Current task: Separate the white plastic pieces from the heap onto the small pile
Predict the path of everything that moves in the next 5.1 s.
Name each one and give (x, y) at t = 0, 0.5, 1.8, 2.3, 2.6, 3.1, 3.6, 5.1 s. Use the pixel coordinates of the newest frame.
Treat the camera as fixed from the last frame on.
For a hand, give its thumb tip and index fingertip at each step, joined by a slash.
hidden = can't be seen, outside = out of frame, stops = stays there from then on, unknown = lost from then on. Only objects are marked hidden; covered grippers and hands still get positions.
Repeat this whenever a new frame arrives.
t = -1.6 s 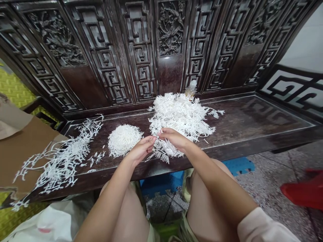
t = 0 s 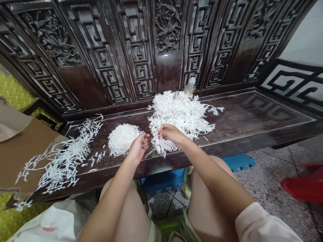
white plastic branched sprig: (163, 143) (163, 145) (163, 149) (161, 150) (160, 150) (161, 151) stops
left hand: (147, 132)/(149, 136) (160, 138)/(158, 141) (152, 133)/(153, 135) (155, 135)/(155, 139) (153, 136)/(154, 139) (154, 138)/(154, 141) (153, 136)/(155, 139) (148, 133)/(150, 136)
right hand: (156, 130)/(162, 132) (156, 132)/(161, 134) (154, 140)/(156, 140) (154, 138)/(157, 142) (154, 140)/(157, 142) (155, 140)/(155, 141) (154, 139)/(154, 139) (155, 138)/(154, 139)

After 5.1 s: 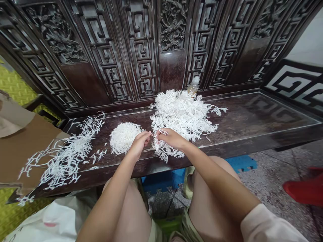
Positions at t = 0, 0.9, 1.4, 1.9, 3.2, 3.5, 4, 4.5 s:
white plastic branched sprig: (165, 149) (165, 149) (164, 147) (165, 148) (173, 145) (172, 146) stops
left hand: (151, 132)/(153, 134) (156, 134)/(154, 140) (153, 131)/(154, 136) (156, 135)/(156, 134) (126, 128)/(127, 129) (122, 125)/(122, 123) (122, 128)/(120, 125) (159, 135)/(161, 136)
right hand: (158, 137)/(157, 138) (158, 137)/(158, 140) (156, 134)/(156, 136) (157, 134)/(156, 137) (166, 129)/(165, 132) (164, 131)/(164, 134) (164, 131)/(164, 134) (161, 133)/(160, 136)

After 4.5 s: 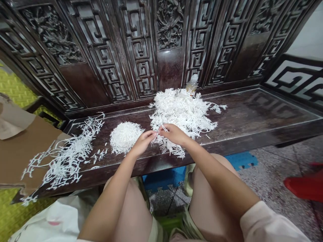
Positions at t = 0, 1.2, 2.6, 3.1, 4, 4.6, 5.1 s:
white plastic branched sprig: (169, 145) (165, 146) (161, 150) (159, 152) (163, 148) (163, 147) (173, 144)
left hand: (157, 134)/(160, 135) (154, 136)/(153, 139) (140, 131)/(138, 136) (133, 132)/(134, 132) (155, 135)/(156, 142) (157, 135)/(158, 140) (162, 135)/(161, 145)
right hand: (159, 132)/(159, 134) (154, 138)/(157, 137) (160, 142)/(160, 142) (153, 139)/(153, 140) (157, 135)/(157, 140) (158, 136)/(159, 141) (166, 128)/(166, 132)

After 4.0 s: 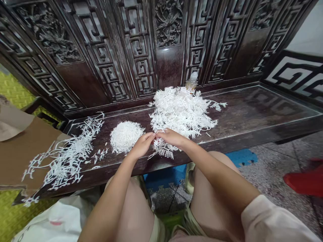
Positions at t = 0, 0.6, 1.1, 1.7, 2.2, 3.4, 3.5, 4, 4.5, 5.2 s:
white plastic branched sprig: (163, 147) (164, 146) (173, 143) (165, 144) (165, 143) (167, 143) (167, 143) (174, 139) (171, 141) (171, 142)
left hand: (155, 134)/(156, 141) (157, 134)/(158, 139) (163, 134)/(162, 144) (133, 130)/(131, 128) (154, 132)/(157, 132) (154, 131)/(155, 135) (155, 131)/(156, 135) (132, 128)/(134, 130) (152, 131)/(154, 132) (158, 133)/(156, 139)
right hand: (157, 134)/(157, 139) (158, 134)/(159, 140) (166, 127)/(166, 131) (157, 130)/(157, 133) (156, 129)/(159, 133) (158, 125)/(157, 130) (158, 125)/(157, 130) (167, 119)/(165, 121) (159, 127)/(158, 131) (158, 129)/(158, 132)

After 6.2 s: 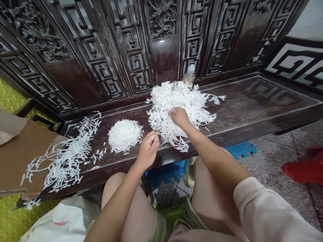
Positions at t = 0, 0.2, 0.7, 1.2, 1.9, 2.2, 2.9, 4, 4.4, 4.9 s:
white plastic branched sprig: (175, 134) (173, 136) (171, 139) (170, 138) (169, 138) (175, 135) (168, 138) (165, 136) stops
left hand: (156, 135)/(155, 143) (139, 130)/(140, 134) (130, 131)/(131, 131) (153, 132)/(153, 135) (154, 131)/(153, 136) (147, 130)/(147, 135) (146, 129)/(147, 129) (153, 129)/(153, 136) (154, 132)/(152, 131) (149, 128)/(149, 130)
right hand: (168, 114)/(168, 118) (164, 119)/(164, 122) (157, 125)/(157, 128) (156, 125)/(156, 128) (155, 123)/(155, 127) (173, 109)/(171, 112) (155, 126)/(155, 128) (157, 121)/(156, 122) stops

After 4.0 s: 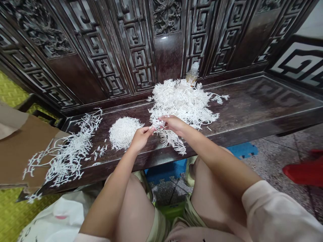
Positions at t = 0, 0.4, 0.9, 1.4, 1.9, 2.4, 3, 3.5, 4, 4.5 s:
left hand: (155, 127)/(155, 134) (156, 129)/(154, 129) (151, 125)/(151, 128) (150, 124)/(150, 126) (157, 132)/(155, 126) (152, 126)/(151, 126) (154, 126)/(154, 129) (156, 127)/(154, 128) stops
right hand: (159, 119)/(158, 120) (159, 120)/(158, 121) (158, 121)/(158, 121) (157, 121)/(159, 122) (156, 122)/(157, 124) (153, 122)/(156, 125) (154, 123)/(156, 124) (157, 121)/(157, 122) (156, 122)/(157, 123) (154, 125)/(154, 126)

